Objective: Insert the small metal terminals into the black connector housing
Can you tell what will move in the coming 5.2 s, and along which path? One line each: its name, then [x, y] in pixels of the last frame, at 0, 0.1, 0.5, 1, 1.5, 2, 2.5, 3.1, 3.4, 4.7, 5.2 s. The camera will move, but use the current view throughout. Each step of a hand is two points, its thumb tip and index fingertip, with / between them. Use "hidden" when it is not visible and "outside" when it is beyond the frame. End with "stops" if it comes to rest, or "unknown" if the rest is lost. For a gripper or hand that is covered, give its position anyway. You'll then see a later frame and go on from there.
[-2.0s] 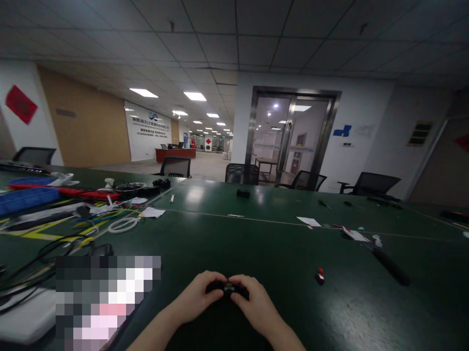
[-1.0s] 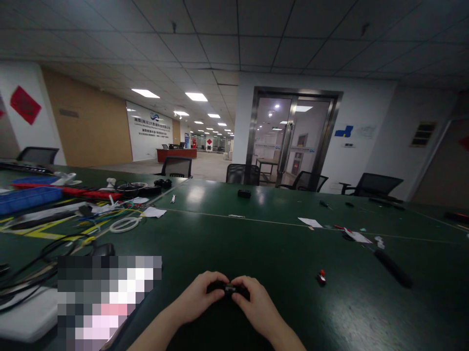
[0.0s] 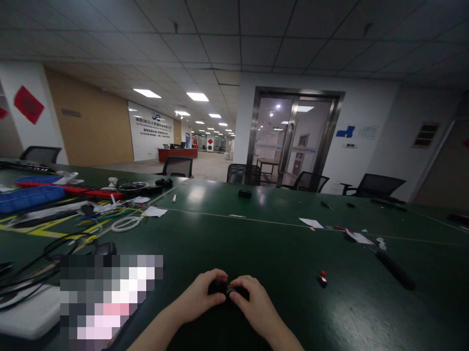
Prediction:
black connector housing: [224, 290] [224, 289] [224, 289] [227, 290] [227, 290] [227, 291] [226, 291] [222, 291] [222, 292] [225, 299] [226, 316]
small metal terminal: [230, 289] [230, 289] [231, 284] [244, 265] [258, 258] [260, 257] [247, 265] [229, 291] hidden [230, 299] [228, 315]
left hand: [223, 301]/[229, 281] [222, 301]/[229, 278] [222, 300]/[229, 280] [221, 302]/[228, 279] [221, 304]/[228, 286] [220, 304]/[228, 285] [219, 305]/[229, 284] [220, 305]/[229, 285] [220, 305]/[229, 285] [222, 303]/[227, 289] [217, 321]/[222, 302]
right hand: [233, 293]/[229, 288] [233, 293]/[229, 289] [234, 287]/[230, 282] [246, 269]/[243, 262] [262, 259]/[260, 253] [264, 259]/[263, 252] [250, 268]/[248, 261] [233, 299]/[228, 293] [235, 300]/[227, 297] [238, 308]/[232, 293] [237, 330]/[234, 303]

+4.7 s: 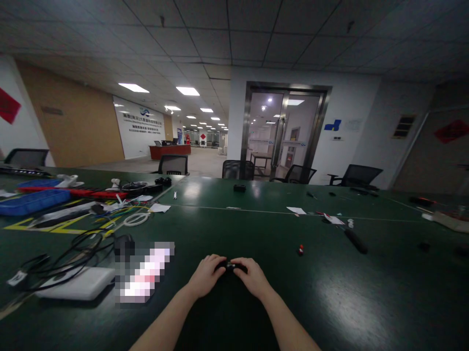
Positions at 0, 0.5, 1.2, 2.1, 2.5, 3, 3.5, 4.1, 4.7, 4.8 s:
black connector housing: [226, 266] [228, 275] [225, 276] [226, 272] [230, 259] [225, 257] stops
small metal terminal: [230, 265] [230, 274] [228, 274] [228, 269] [232, 258] [228, 255] stops
left hand: [225, 268]/[228, 260] [222, 279]/[225, 268] [221, 277]/[223, 265] [220, 275]/[221, 262] [222, 256]/[223, 252] [220, 254]/[223, 250] [219, 256]/[223, 252] [219, 257]/[222, 251] [222, 260]/[224, 252] [222, 260]/[224, 253]
right hand: [236, 270]/[231, 261] [236, 282]/[234, 267] [233, 281]/[231, 268] [234, 277]/[235, 262] [234, 265]/[235, 253] [230, 262]/[231, 253] [230, 263]/[229, 253] [228, 260]/[227, 254] [230, 256]/[229, 254] [232, 255]/[230, 253]

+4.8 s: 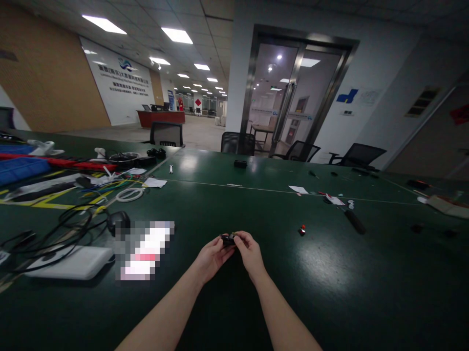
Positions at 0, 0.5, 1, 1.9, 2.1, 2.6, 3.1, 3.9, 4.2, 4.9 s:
small metal terminal: [232, 235] [241, 233] [249, 232] [248, 232] [247, 233] [236, 241] [234, 242] stops
right hand: [236, 237]/[234, 234] [244, 236]/[243, 231] [252, 236]/[252, 229] [252, 235]/[251, 230] [250, 237]/[250, 229] [238, 244]/[237, 238] [235, 248]/[233, 237] [240, 243]/[236, 234] [238, 247]/[237, 234] [238, 247]/[235, 237]

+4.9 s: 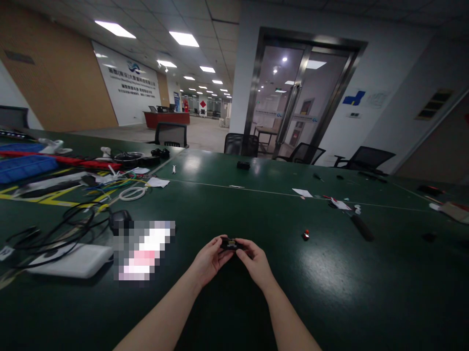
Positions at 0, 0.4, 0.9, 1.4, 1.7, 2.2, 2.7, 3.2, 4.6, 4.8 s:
small metal terminal: [232, 244] [232, 243] [232, 243] [233, 244] [232, 244] [234, 246] [234, 245] [247, 236] [265, 234] [264, 233]
right hand: [238, 251]/[236, 240] [238, 250]/[236, 241] [239, 250]/[237, 242] [238, 250]/[237, 241] [238, 251]/[236, 241] [236, 252]/[234, 241] [236, 250]/[234, 244] [249, 240]/[250, 233] [269, 236]/[269, 231] [267, 236]/[268, 231]

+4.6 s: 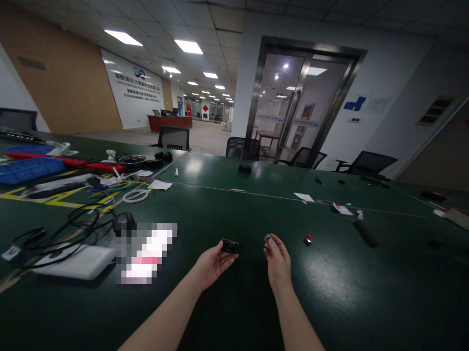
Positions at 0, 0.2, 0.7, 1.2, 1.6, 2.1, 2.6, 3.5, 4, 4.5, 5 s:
small metal terminal: [267, 238] [266, 238] [259, 238] [238, 251] [235, 251] [235, 251] [233, 255] [233, 252] [233, 251] [234, 254] [242, 249]
left hand: [224, 242]/[230, 244] [224, 242]/[230, 244] [226, 243]/[232, 245] [227, 244]/[233, 245] [227, 244]/[232, 245] [226, 244]/[229, 242] [226, 255]/[226, 244] [224, 257]/[227, 243] [226, 258]/[229, 245] stops
right hand: [271, 240]/[271, 235] [269, 240]/[270, 235] [261, 243]/[262, 235] [240, 257]/[238, 249] [239, 258]/[236, 250] [240, 260]/[237, 249] [240, 265]/[235, 251] [245, 262]/[239, 248] [238, 262]/[236, 247] [238, 262]/[234, 253] [244, 253]/[242, 246]

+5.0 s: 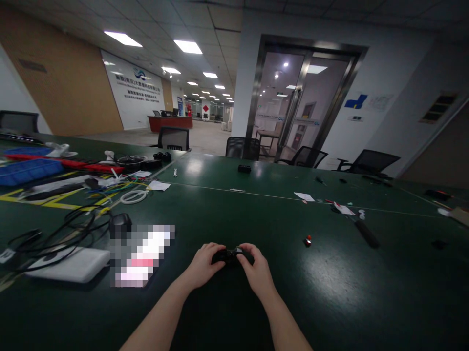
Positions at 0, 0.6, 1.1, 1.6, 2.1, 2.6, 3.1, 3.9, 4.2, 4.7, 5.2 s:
small metal terminal: [239, 251] [253, 239] [264, 237] [266, 238] [236, 253] [231, 258] stops
right hand: [241, 255]/[239, 247] [254, 245]/[255, 236] [267, 241]/[267, 235] [268, 242]/[269, 236] [238, 259]/[236, 248] [235, 268]/[230, 255] [238, 268]/[235, 248] [237, 265]/[235, 250] [237, 262]/[235, 252] stops

